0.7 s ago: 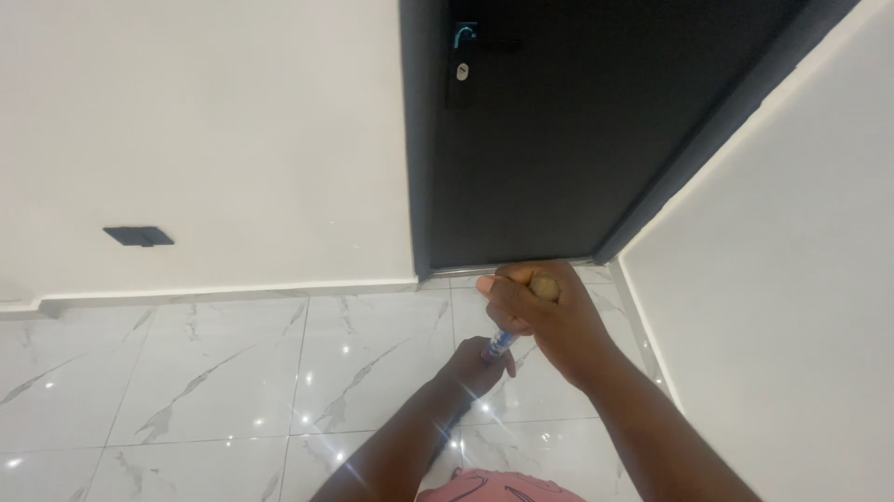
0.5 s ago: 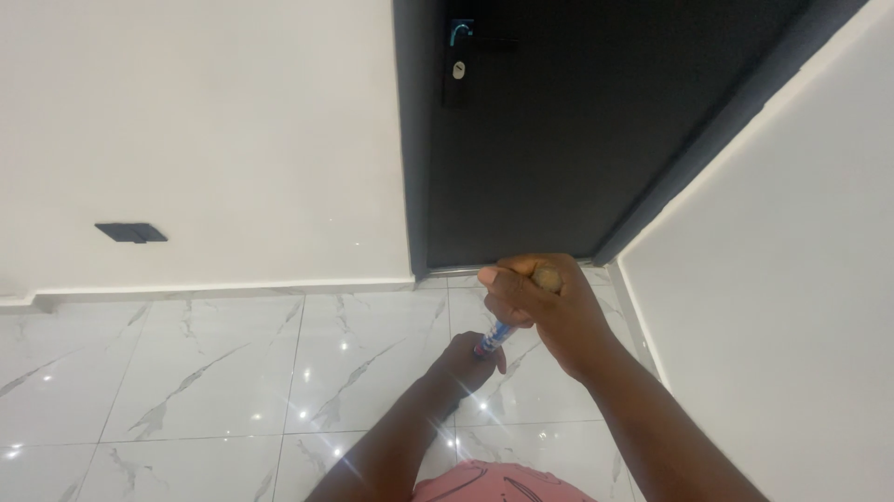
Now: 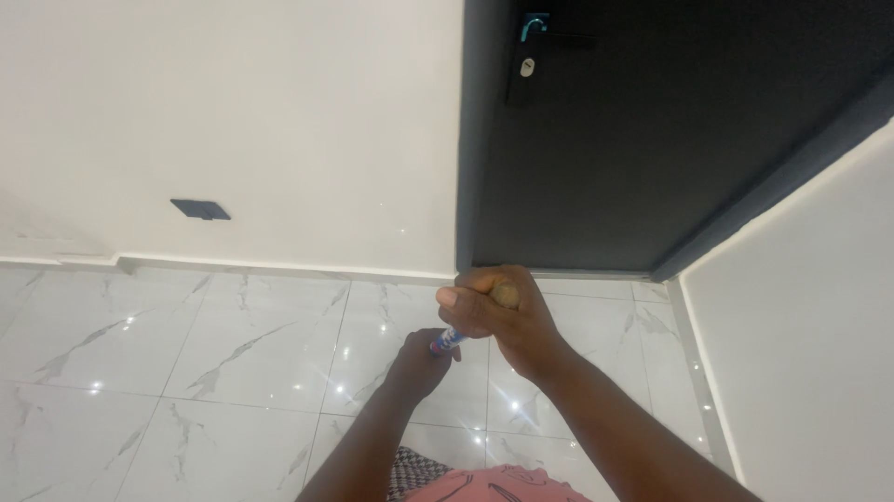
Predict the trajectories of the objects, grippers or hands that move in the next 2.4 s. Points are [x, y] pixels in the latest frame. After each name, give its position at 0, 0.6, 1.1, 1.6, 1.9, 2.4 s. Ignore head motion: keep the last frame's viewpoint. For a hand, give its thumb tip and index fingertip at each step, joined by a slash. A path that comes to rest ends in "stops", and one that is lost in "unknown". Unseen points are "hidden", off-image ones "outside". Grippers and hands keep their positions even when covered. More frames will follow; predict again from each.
blue broom with wooden handle: [444, 342] [404, 275] [408, 272] [307, 279] [357, 250] [480, 215]
left hand: [447, 346]/[452, 357] [421, 291]/[428, 292] [433, 295]/[442, 303] [336, 292]/[342, 297] [387, 275]/[392, 283] [494, 252]/[498, 263]
right hand: [447, 295]/[482, 329] [376, 201]/[416, 242] [368, 173]/[403, 223] [306, 198]/[339, 244] [339, 140]/[377, 190] [465, 115]/[499, 150]

